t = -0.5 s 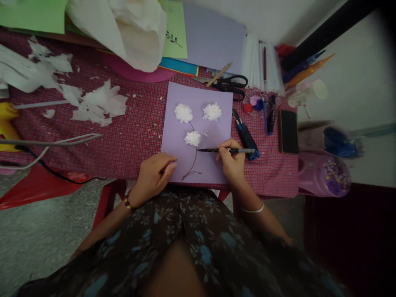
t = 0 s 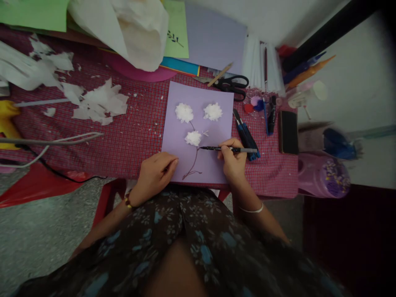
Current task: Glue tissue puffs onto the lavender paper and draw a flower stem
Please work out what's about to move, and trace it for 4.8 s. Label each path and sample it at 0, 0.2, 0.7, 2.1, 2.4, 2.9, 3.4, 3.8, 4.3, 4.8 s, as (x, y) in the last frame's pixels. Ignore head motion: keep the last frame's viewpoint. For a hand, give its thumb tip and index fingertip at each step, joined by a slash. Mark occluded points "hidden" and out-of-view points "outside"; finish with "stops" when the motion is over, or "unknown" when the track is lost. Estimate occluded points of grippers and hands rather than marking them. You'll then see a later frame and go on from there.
thin black brush pen with grey end: (228, 149) (225, 151) (213, 161) (230, 149) (234, 148) (232, 147) (229, 147) stops
right hand: (222, 146)/(221, 148) (219, 148)/(217, 150) (210, 161)/(205, 159) (231, 146)/(222, 146) (231, 144)/(227, 146) (229, 142)/(225, 146) (224, 143)/(220, 146) (221, 145)/(218, 147) stops

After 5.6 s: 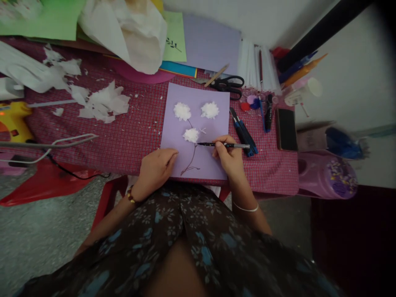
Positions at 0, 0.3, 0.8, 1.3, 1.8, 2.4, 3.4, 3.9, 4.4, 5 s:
thin black brush pen with grey end: (223, 145) (227, 142) (232, 141) (233, 141) (236, 112) (221, 122) (202, 135) (201, 134) (210, 117) (221, 96)
left hand: (176, 156)/(177, 154) (174, 159)/(177, 158) (172, 158)/(174, 151) (163, 153)/(162, 134) (187, 125)/(197, 106) (179, 133)/(195, 111) (190, 117)/(197, 120) (191, 115)/(198, 118) (157, 87)/(157, 88) (164, 97)/(162, 93)
right hand: (216, 143)/(214, 143) (224, 138)/(220, 140) (233, 132)/(226, 140) (234, 133)/(228, 140) (241, 105)/(233, 110) (218, 117)/(213, 119) (194, 130)/(191, 138) (192, 128)/(190, 138) (249, 101)/(252, 75) (226, 137)/(221, 132)

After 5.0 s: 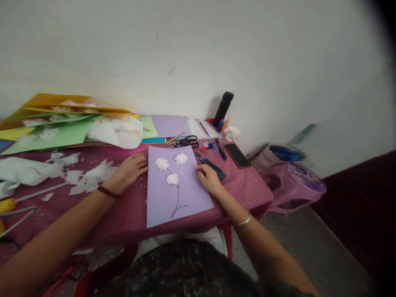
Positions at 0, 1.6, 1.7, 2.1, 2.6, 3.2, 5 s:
thick black marker with blue ends: (221, 149) (221, 149) (221, 149) (221, 150) (223, 150) (226, 141) (168, 160)
left hand: (147, 159)/(145, 158) (155, 157)/(151, 169) unknown
right hand: (200, 173)/(195, 171) (202, 174)/(197, 174) (211, 164)/(206, 163) (221, 150)/(219, 146) (226, 150)/(224, 148) (230, 146)/(227, 144) unknown

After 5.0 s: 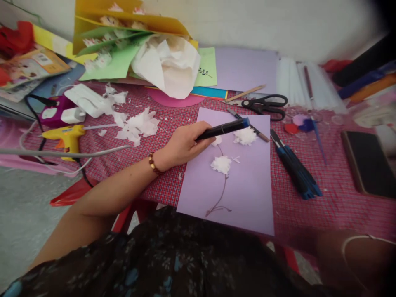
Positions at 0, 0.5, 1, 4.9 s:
thick black marker with blue ends: (223, 130) (230, 130) (243, 163) (386, 121)
black marker cap: (201, 136) (201, 138) (213, 157) hidden
left hand: (212, 139)/(211, 138) (211, 136)/(212, 137) (216, 153)/(213, 155) unknown

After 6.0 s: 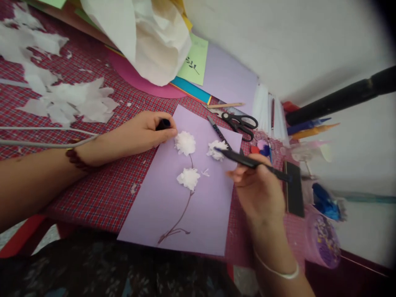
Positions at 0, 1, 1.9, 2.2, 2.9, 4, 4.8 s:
thick black marker with blue ends: (252, 163) (231, 164) (234, 164) (234, 169) (231, 171) stops
right hand: (258, 164)/(251, 158) (223, 163)/(224, 159) (229, 162)/(228, 160) (227, 168)/(226, 164) (224, 169)/(224, 166) stops

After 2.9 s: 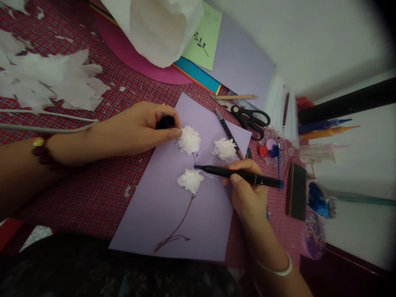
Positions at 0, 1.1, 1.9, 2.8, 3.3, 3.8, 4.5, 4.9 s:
thick black marker with blue ends: (239, 176) (239, 173) (239, 173) (238, 177) (241, 180) (240, 174) (236, 240) (237, 239)
right hand: (232, 173)/(232, 169) (230, 170)/(230, 166) (232, 172)/(232, 167) (231, 175)/(230, 170) (234, 181)/(234, 177) (244, 170)/(235, 167) (234, 241)/(231, 229) (235, 239)/(232, 227)

